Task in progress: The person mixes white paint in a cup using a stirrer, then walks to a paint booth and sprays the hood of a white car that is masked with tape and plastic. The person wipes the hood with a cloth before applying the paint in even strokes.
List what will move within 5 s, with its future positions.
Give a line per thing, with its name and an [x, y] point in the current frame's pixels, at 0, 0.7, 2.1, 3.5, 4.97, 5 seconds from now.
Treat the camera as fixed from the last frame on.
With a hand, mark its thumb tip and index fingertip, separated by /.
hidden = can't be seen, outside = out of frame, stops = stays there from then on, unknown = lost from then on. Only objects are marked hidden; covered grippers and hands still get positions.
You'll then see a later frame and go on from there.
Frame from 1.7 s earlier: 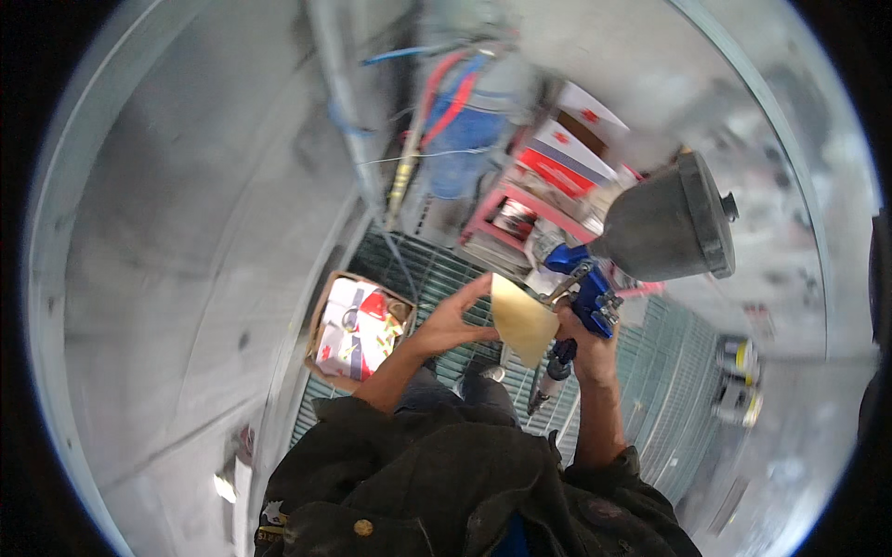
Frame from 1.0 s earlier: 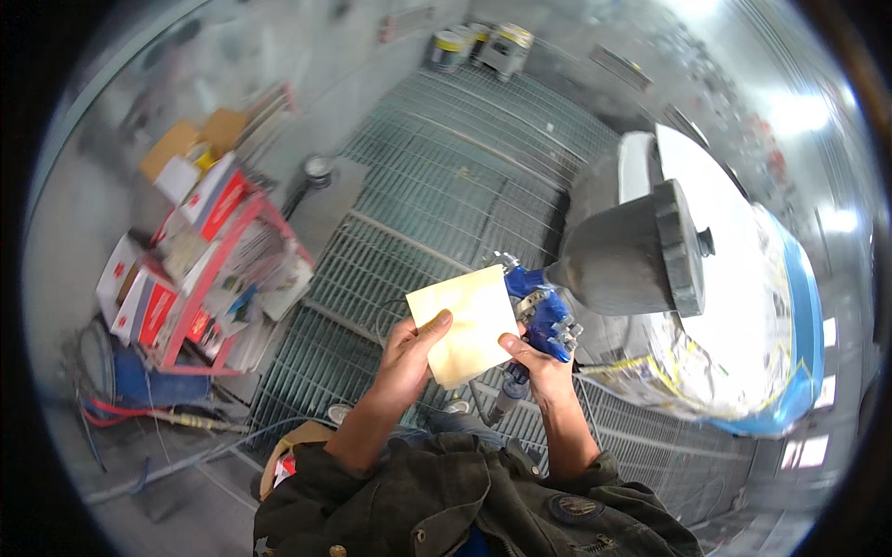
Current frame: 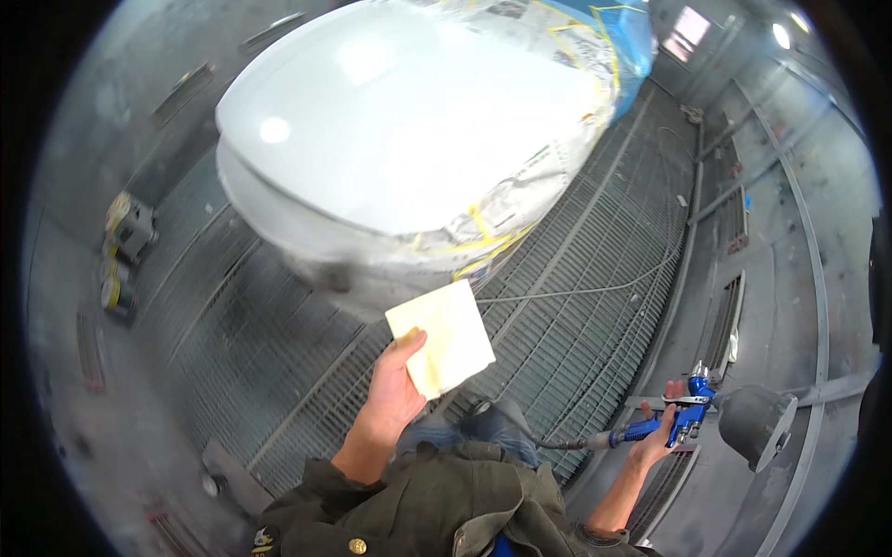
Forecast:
blue spray gun with gray cup: [695, 404] [725, 271] [670, 140] [667, 129] [624, 118] [625, 120]
yellow wiping cloth: [442, 337] [537, 251] [580, 82] [583, 111] [443, 178] [434, 175]
gray air hose: [555, 446] [647, 335] [646, 155] [663, 152] hidden hidden
left hand: [421, 332]/[439, 317] [529, 243]/[527, 240] [589, 93]/[583, 79] [586, 119]/[587, 105] [484, 164]/[466, 154] [471, 165]/[452, 156]
right hand: [675, 405]/[689, 388] [714, 276]/[709, 271] [670, 139]/[658, 142] [665, 129]/[655, 131] [628, 127]/[608, 129] [629, 130]/[609, 129]

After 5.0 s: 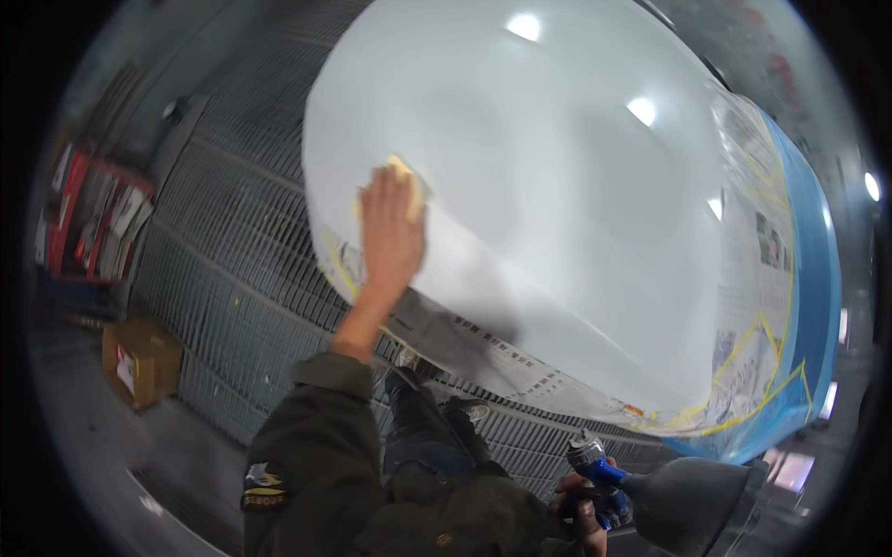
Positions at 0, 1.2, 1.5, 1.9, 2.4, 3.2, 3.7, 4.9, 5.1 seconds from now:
blue spray gun with gray cup: [610, 492] [630, 527] [637, 526] [629, 513] [597, 548] [375, 530] [129, 294] [100, 145] [102, 130]
yellow wiping cloth: [397, 191] [691, 332] [684, 374] [574, 304] [616, 373] [203, 382] [220, 500] [90, 200] [88, 178]
gray air hose: hidden hidden hidden [565, 469] [507, 492] [299, 542] [151, 448] hidden hidden
left hand: [448, 242]/[447, 207] [691, 360]/[701, 337] [675, 399]/[692, 383] [593, 328]/[603, 306] [603, 391]/[623, 387] [172, 376]/[190, 361] [198, 466]/[224, 470] [95, 163]/[92, 174] [95, 141]/[91, 155]
right hand: [581, 506]/[595, 459] [624, 529]/[630, 507] [634, 523]/[629, 507] [618, 514]/[604, 504] [581, 546]/[573, 531] [357, 550]/[354, 504] [129, 328]/[137, 316] [100, 172]/[114, 134] [103, 154]/[119, 120]

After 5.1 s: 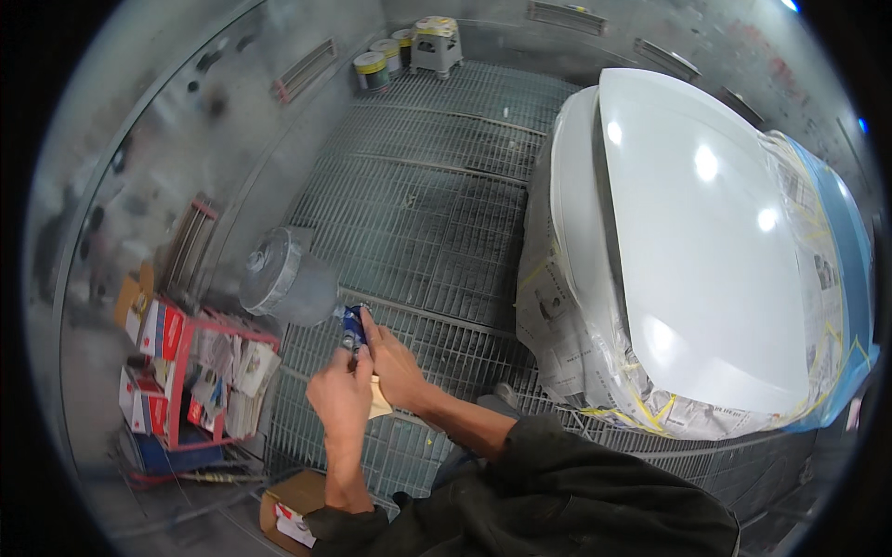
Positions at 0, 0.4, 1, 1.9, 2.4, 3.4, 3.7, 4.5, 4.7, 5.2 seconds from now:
blue spray gun with gray cup: [351, 320] [338, 217] [364, 93] outside outside outside outside [655, 18] [659, 21] [685, 42]
yellow wiping cloth: [378, 400] [342, 272] [354, 244] hidden hidden hidden hidden [619, 52] [630, 58] [656, 69]
gray air hose: hidden hidden hidden [386, 110] [442, 40] [549, 13] [573, 31] [624, 72] [634, 78] [650, 84]
left hand: [363, 345]/[353, 361] [333, 225]/[323, 245] [375, 221]/[368, 224] [369, 75]/[364, 78] outside outside [570, 12]/[569, 11] [625, 56]/[625, 56] [636, 62]/[636, 63] [661, 74]/[661, 76]
right hand: [363, 353]/[374, 304] [334, 260]/[356, 216] [361, 116]/[377, 88] outside outside outside outside [653, 16]/[656, 23] [656, 20]/[659, 26] [683, 41]/[683, 45]

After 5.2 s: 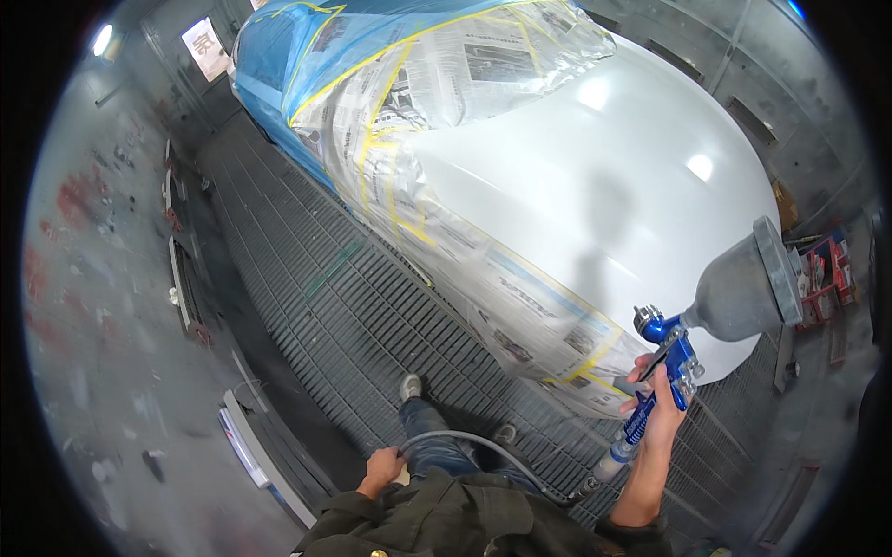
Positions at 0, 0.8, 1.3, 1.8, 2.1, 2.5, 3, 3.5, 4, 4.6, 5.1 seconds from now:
blue spray gun with gray cup: [675, 343] [436, 204] [568, 311] [681, 433] [688, 466] [687, 473] [668, 554] outside [745, 487] [726, 435] [629, 335]
yellow wiping cloth: [403, 475] [311, 422] [331, 415] [487, 444] [560, 493] [564, 496] [550, 518] [519, 504] [428, 435] [441, 457] [373, 447]
gray air hose: [481, 440] [368, 387] [416, 417] [518, 464] [522, 407] [565, 471] [554, 446] [579, 451] [485, 498] [521, 485] [447, 462]
left hand: [406, 456]/[399, 455] [321, 410]/[313, 415] [347, 404]/[341, 401] [522, 441]/[529, 436] [597, 503]/[594, 503] [598, 504]/[595, 502] [580, 539]/[579, 526] [514, 514]/[530, 508] [448, 438]/[448, 433] [463, 448]/[467, 443] [388, 436]/[389, 431]
right hand: [659, 365]/[654, 353] [420, 216]/[421, 225] [544, 319]/[540, 332] [658, 439]/[670, 425] [670, 471]/[677, 453] [672, 478]/[676, 464] [657, 544]/[665, 541] [672, 551]/[670, 550] [730, 492]/[731, 480] [718, 438]/[707, 448] [613, 344]/[608, 356]

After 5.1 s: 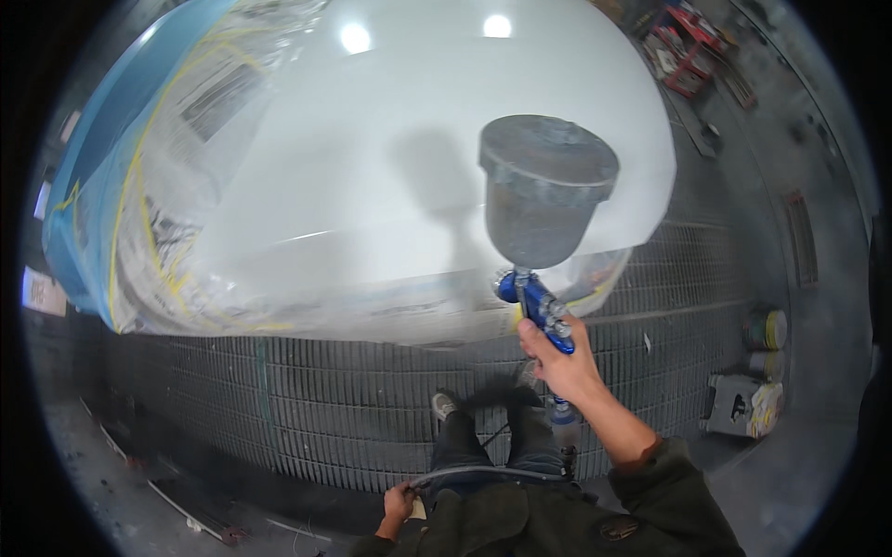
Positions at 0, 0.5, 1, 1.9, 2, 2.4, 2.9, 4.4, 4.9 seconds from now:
blue spray gun with gray cup: [532, 292] [228, 298] [420, 243] [699, 229] [694, 225] [576, 187] [254, 197] [548, 151] [451, 142]
yellow wiping cloth: [417, 510] [426, 542] [406, 518] [403, 490] [403, 486] [402, 470] [388, 505] hidden [320, 414]
gray air hose: [481, 469] [393, 486] [473, 464] [573, 405] [570, 413] [460, 443] [411, 477] [436, 409] [404, 399]
left hand: [418, 491]/[416, 486] [414, 527]/[418, 526] [403, 498]/[403, 496] [465, 434]/[467, 424] [456, 432]/[457, 422] [408, 446]/[409, 435] [381, 486]/[377, 478] [355, 405]/[362, 398] [332, 398]/[335, 388]
right hand: [520, 322]/[526, 330] [227, 320]/[234, 316] [417, 273]/[427, 287] [687, 237]/[686, 249] [682, 234]/[682, 247] [570, 206]/[573, 218] [253, 215]/[263, 222] [546, 167]/[549, 180] [449, 155]/[457, 162]

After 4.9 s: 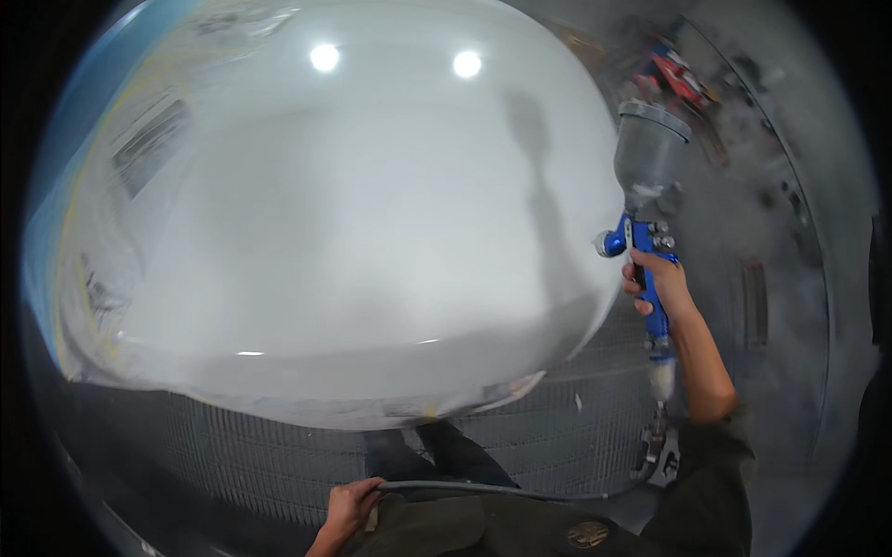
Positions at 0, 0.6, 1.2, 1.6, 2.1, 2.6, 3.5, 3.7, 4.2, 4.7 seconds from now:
blue spray gun with gray cup: [638, 237] [312, 179] [343, 137] [468, 162] [578, 185] [465, 134] [313, 36] [396, 48] [506, 102] [585, 124]
yellow wiping cloth: [372, 517] [332, 546] [346, 548] hidden hidden hidden outside hidden hidden hidden
gray air hose: [488, 487] [409, 517] [470, 494] [457, 475] [436, 456] [415, 453] [485, 452] [504, 445] [511, 405] [482, 357]
left hand: [383, 494]/[384, 481] [330, 523]/[326, 514] [335, 523]/[328, 513] [326, 491]/[326, 478] [316, 468]/[322, 457] [270, 459]/[273, 453] [342, 546]/[335, 537] [358, 536]/[352, 526] [351, 472]/[351, 463] [344, 427]/[344, 411]
right hand: [636, 251]/[635, 259] [313, 197]/[328, 213] [340, 151]/[354, 167] [470, 177]/[480, 193] [571, 195]/[577, 208] [456, 148]/[463, 160] [313, 40]/[325, 57] [396, 52]/[410, 73] [508, 109]/[516, 118] [582, 127]/[588, 140]

